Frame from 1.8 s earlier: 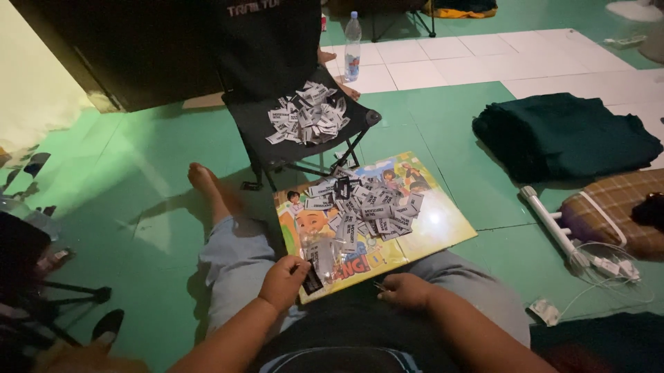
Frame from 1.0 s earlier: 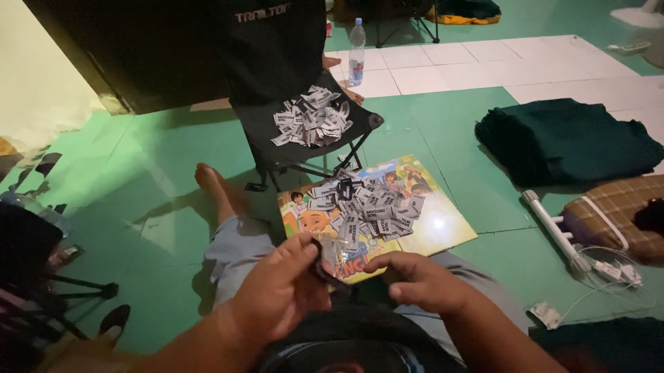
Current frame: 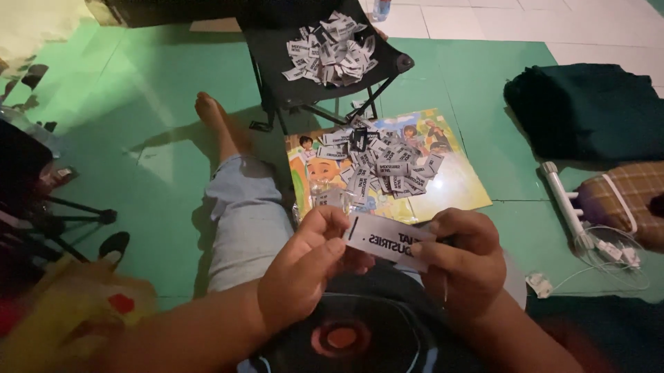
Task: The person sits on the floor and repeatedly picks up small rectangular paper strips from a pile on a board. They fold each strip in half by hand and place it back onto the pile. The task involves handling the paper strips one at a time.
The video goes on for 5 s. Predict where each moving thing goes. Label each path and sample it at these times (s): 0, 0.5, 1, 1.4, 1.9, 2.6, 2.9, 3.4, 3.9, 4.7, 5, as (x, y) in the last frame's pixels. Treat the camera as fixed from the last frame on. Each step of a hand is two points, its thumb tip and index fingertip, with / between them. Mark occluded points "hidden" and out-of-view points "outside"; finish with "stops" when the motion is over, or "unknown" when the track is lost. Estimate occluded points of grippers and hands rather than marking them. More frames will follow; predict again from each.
grey and black printed label: (386, 241) (372, 249) (352, 259) (346, 273) (353, 285) (354, 288) (353, 285) (349, 274) stops
small black thread snips: (431, 228) (413, 238) (398, 246) (386, 253) (384, 260) (383, 262) (384, 262) (384, 264) (383, 268) (405, 257) (384, 265)
left hand: (340, 243)/(347, 229) (348, 244)/(326, 215) (353, 247)/(348, 228) (351, 249)/(352, 250) (369, 261)/(376, 263) (372, 263)/(377, 263) (370, 263)/(377, 263) (369, 269)/(372, 264) (371, 273)/(376, 268) stops
right hand: (419, 253)/(416, 253) (404, 252)/(398, 250) (416, 281)/(377, 256) (386, 265)/(372, 229) (380, 274)/(368, 238) (382, 274)/(369, 253) (384, 272)/(370, 255) (386, 274)/(368, 259) (383, 278)/(373, 266) (402, 266)/(387, 250) (383, 277)/(366, 262)

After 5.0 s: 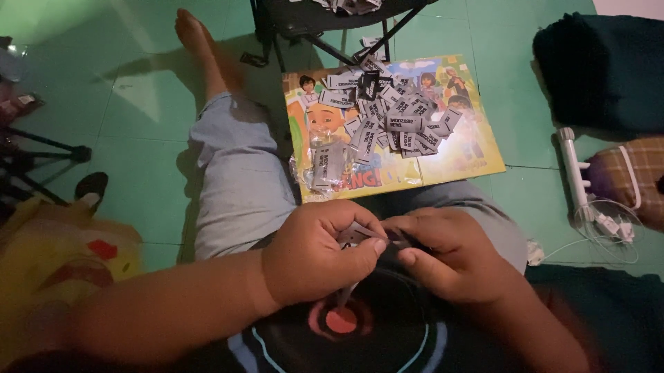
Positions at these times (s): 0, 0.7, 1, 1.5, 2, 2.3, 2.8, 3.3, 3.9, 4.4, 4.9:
grey and black printed label: (356, 243) (358, 246) (358, 246) (355, 244) (362, 266) (365, 264) (366, 268) stops
left hand: (377, 246)/(381, 243) (379, 249)/(381, 245) (377, 249)/(380, 245) (375, 243)/(380, 241) (380, 237)/(383, 235) (378, 230)/(389, 229) (386, 238)/(389, 230) (381, 232)/(386, 234) (387, 243)/(385, 237) stops
right hand: (398, 255)/(376, 234) (395, 260)/(385, 250) (392, 256)/(388, 254) (401, 254)/(381, 240) (402, 244)/(387, 233) (400, 241)/(391, 238) (403, 242)/(394, 236) (396, 245)/(387, 238) stops

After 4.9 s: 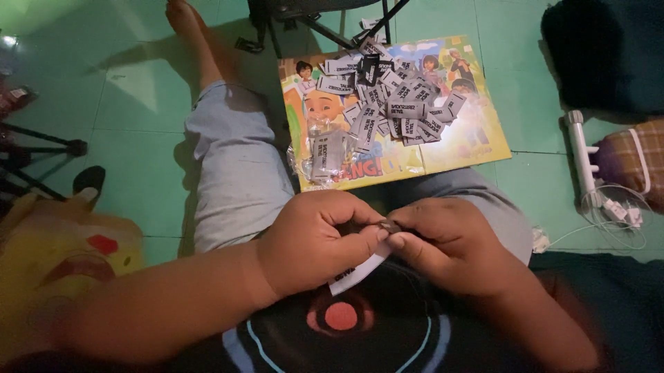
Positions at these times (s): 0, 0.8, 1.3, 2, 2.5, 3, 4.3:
grey and black printed label: (361, 265) (359, 266) (361, 259) (416, 122) stops
small black thread snips: (390, 226) (389, 227) (415, 215) (412, 205) (410, 202) stops
left hand: (388, 237)/(385, 231) (387, 236)/(381, 236) (379, 227)/(379, 223) (327, 212)/(323, 204) (300, 196)/(300, 185) (303, 194)/(308, 182) (307, 192)/(298, 191)
right hand: (394, 239)/(384, 229) (394, 239)/(385, 230) (420, 227)/(401, 208) (426, 132)/(437, 127) (400, 211)/(412, 214) (400, 218)/(406, 215) (405, 212)/(410, 218)

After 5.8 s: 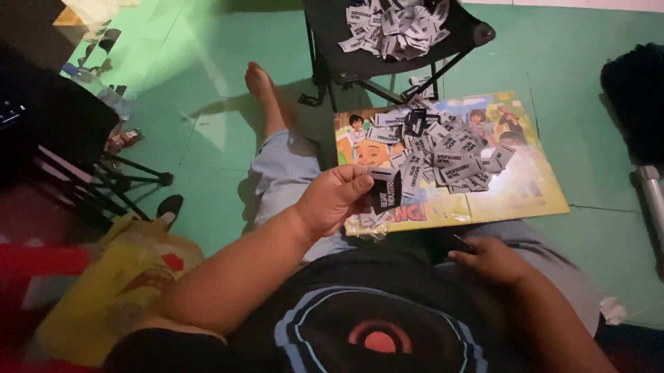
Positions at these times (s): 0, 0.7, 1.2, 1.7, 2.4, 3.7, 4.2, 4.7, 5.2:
grey and black printed label: (385, 191) (438, 260) (447, 280) (423, 247) (416, 242) (396, 247) stops
small black thread snips: (464, 245) (500, 256) (501, 275) (474, 250) (499, 241) (452, 248) (421, 256) stops
left hand: (376, 175)/(376, 181) (425, 260)/(428, 248) (415, 259)/(427, 218) (416, 245)/(406, 240) (410, 250)/(392, 213) (395, 236)/(403, 238) (404, 248)/(406, 246) (408, 253)/(408, 251) (409, 250)/(408, 250)
right hand: (448, 257)/(456, 262) (470, 281)/(451, 256) (462, 282)/(460, 286) (436, 267)/(425, 244) (458, 253)/(448, 250) (458, 259)/(420, 237) (425, 275)/(409, 263) (423, 275)/(408, 260) (420, 273)/(409, 260)

